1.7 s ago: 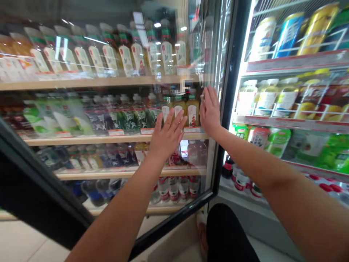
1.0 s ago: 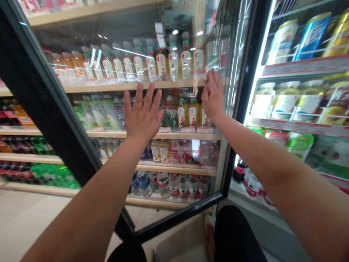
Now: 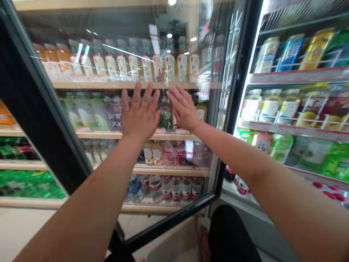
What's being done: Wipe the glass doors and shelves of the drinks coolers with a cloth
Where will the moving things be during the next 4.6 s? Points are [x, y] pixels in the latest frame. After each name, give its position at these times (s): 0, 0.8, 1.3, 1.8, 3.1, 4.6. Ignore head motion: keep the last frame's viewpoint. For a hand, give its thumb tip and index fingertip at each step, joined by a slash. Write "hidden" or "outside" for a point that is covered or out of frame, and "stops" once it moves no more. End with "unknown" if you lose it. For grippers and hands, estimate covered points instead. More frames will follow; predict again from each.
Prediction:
small crumpled cloth: [171, 98] [162, 74] [184, 74] [190, 95] [194, 102] [166, 63]
black-framed glass cooler door: [142, 109] [139, 108] [140, 106] [143, 107] [149, 110] [155, 109]
left hand: [161, 111]/[162, 88] [162, 112]/[160, 90] [161, 112]/[161, 89] [162, 113]/[159, 90] [163, 117]/[163, 91] [158, 119]/[155, 87]
right hand: [177, 100]/[166, 86] [169, 84]/[156, 69] [179, 87]/[174, 68] [191, 99]/[184, 85] [197, 109]/[190, 96] [166, 73]/[162, 54]

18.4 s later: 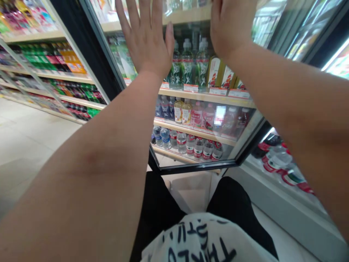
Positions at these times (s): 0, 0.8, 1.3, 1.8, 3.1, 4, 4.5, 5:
small crumpled cloth: hidden [208, 33] hidden hidden [201, 33] [215, 30] hidden hidden
left hand: [167, 37]/outside [164, 30]/outside [167, 29]/outside [167, 30]/outside [167, 33]/outside [170, 27]/outside [166, 32]/outside [170, 28]/outside

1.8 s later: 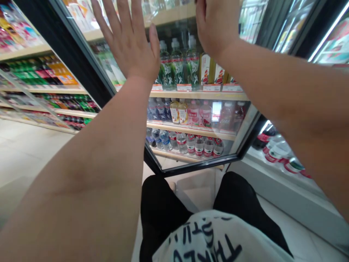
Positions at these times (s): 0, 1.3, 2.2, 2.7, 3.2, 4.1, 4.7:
small crumpled cloth: hidden [186, 31] [200, 26] hidden hidden [201, 25] [203, 38]

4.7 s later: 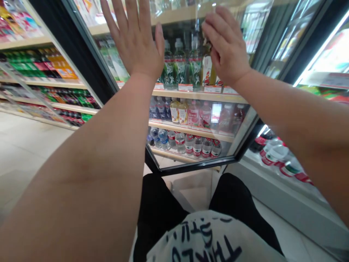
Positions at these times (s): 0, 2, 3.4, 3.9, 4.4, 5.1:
small crumpled cloth: [207, 40] hidden [187, 13] outside outside outside
left hand: [162, 27]/outside [163, 29]/outside [155, 39]/outside stops

